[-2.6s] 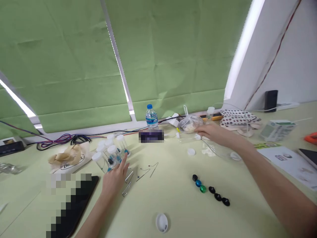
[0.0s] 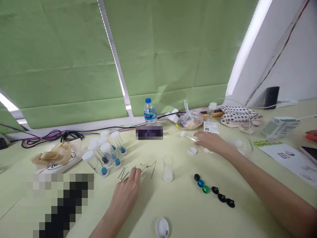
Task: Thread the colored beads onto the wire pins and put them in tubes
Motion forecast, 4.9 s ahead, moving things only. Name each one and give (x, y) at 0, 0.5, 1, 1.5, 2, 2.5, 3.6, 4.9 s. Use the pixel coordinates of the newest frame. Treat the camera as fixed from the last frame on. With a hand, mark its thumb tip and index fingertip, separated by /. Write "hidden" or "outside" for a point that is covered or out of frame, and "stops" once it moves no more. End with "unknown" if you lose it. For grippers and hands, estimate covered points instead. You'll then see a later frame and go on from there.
open clear tube with white base: (168, 169) (168, 169) (162, 178) stops
empty clear tube with white end: (189, 138) (181, 142) (181, 142) (181, 142) (181, 142) (181, 142) (181, 142) (184, 140)
bent wire pin with small black bead: (145, 167) (145, 165) (144, 163) (141, 179) (142, 182) (142, 182) (145, 181) (145, 184)
left hand: (126, 185)/(136, 179) (128, 185)/(138, 181) (138, 173)/(138, 175) (129, 186)/(132, 178) (118, 172)/(120, 176) (114, 175)/(119, 172) (135, 186)/(138, 191) (137, 186)/(137, 189)
right hand: (195, 142)/(193, 137) (172, 167)/(163, 152) (164, 183)/(154, 165) (170, 157)/(166, 157) (176, 157)/(172, 156) (182, 153)/(178, 150) (192, 147)/(190, 143) (192, 150)/(190, 145)

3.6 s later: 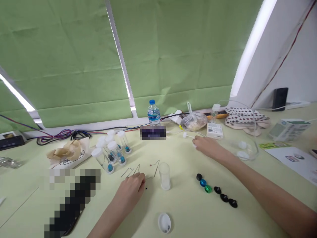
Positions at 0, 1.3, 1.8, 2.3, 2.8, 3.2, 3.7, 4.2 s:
left hand: (138, 183)/(142, 188) (140, 183)/(141, 186) (134, 174)/(134, 178) (123, 172)/(125, 174) (128, 176)/(131, 177) (128, 176)/(135, 175) (131, 171)/(134, 173) (132, 171)/(137, 174)
right hand: (195, 148)/(193, 143) (194, 150)/(192, 145) (200, 143)/(198, 138) (199, 131)/(198, 127) (200, 128)/(198, 122) (197, 129)/(195, 121) (197, 133)/(195, 128) (197, 131)/(194, 125)

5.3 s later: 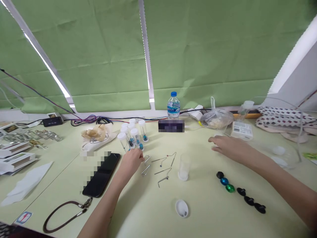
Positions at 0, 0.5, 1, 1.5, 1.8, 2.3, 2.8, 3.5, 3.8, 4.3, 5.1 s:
bent wire pin with small blue bead: (160, 160) (160, 160) (160, 160) (160, 160) (160, 160) (160, 160) (161, 160) (160, 159) (160, 162) (170, 169) (197, 188)
L-shaped metal pin: (162, 180) (162, 180) (162, 180) (164, 188) stops
L-shaped metal pin: (146, 169) (149, 170) hidden hidden hidden hidden hidden hidden hidden hidden (154, 173)
left hand: (141, 159)/(142, 163) (148, 172)/(145, 171) (157, 174)/(157, 176) (161, 186)/(162, 189) (160, 171)/(162, 175) (161, 169)/(162, 175) (155, 160)/(157, 165) (167, 174)/(168, 180) (154, 162)/(156, 165) (160, 163)/(162, 162) (194, 210)/(188, 203)
right hand: (213, 147)/(210, 143) (208, 153)/(202, 150) (217, 156)/(208, 151) (215, 174)/(207, 173) (216, 172)/(208, 171) (234, 148)/(230, 147) (227, 155)/(221, 152) (230, 149)/(224, 148) (221, 156)/(215, 153) (213, 174)/(204, 166) (202, 195)/(207, 209)

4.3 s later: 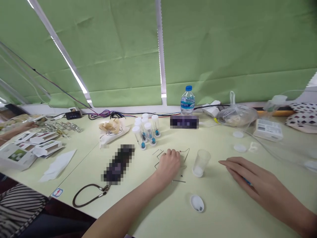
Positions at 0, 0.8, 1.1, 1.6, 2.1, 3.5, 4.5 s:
open clear tube with white base: (201, 163) (201, 163) (201, 163) (198, 152) (182, 148) stops
bent wire pin with small blue bead: (185, 164) (217, 185) (253, 169) (272, 152) (272, 146) (270, 142) (207, 194)
round white tube cap: (197, 203) (197, 203) (197, 203) (197, 203) (197, 203) (197, 203) (195, 192)
left hand: (173, 158)/(175, 158) (213, 206)/(206, 198) (201, 174)/(192, 153) (201, 161)/(202, 154) (187, 153)/(186, 149) (204, 224)/(200, 200) (193, 195)/(201, 194)
right hand: (234, 173)/(222, 164) (222, 193)/(227, 208) (251, 172)/(249, 184) (271, 157)/(266, 158) (274, 147)/(271, 157) (276, 143)/(269, 144) (212, 192)/(211, 198)

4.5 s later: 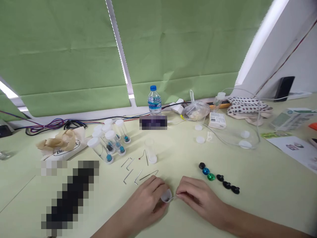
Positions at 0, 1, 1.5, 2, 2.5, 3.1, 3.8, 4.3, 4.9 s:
bent wire pin with small blue bead: (176, 196) (180, 182) (179, 182) (181, 181) stops
L-shaped metal pin: (150, 190) (150, 190) (150, 190) (150, 190) (150, 190) (150, 190) (138, 176) (154, 158) (150, 160)
capped tube with blue bead: (101, 151) (101, 151) (101, 151) (94, 146) (86, 141) (90, 149) (113, 166) (138, 184) (123, 175)
left hand: (164, 201)/(171, 198) (130, 161)/(131, 166) (128, 161)/(128, 167) (115, 139)/(106, 135) (108, 138)/(97, 134) (97, 147)/(93, 144) (106, 144)/(120, 148) (139, 159)/(150, 174) (113, 151)/(130, 156)
right hand: (180, 193)/(179, 199) (182, 179)/(183, 187) (182, 179)/(183, 187) (181, 177)/(177, 176) (176, 180)/(171, 180) (157, 182)/(157, 187) (156, 188)/(150, 194) (157, 157)/(160, 161) (154, 159)/(150, 166)

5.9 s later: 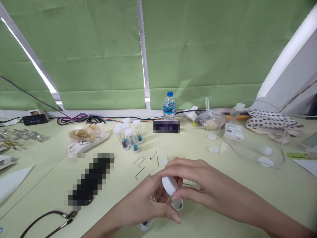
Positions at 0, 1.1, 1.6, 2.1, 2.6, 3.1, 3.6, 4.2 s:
capped tube with blue bead: (158, 200) (137, 160) (114, 148) stops
capped tube with black bead: (121, 138) (121, 138) (121, 138) (121, 138) (122, 137) (112, 123) (144, 151) (155, 162)
left hand: (186, 219)/(177, 194) (137, 150)/(141, 165) (107, 136)/(114, 142) unknown
right hand: (174, 195)/(156, 185) (177, 183)/(162, 158) (196, 174)/(183, 164) (206, 178)/(190, 164) (210, 187)/(190, 170) (208, 187)/(189, 171) (207, 190)/(187, 173) (179, 182)/(177, 184)

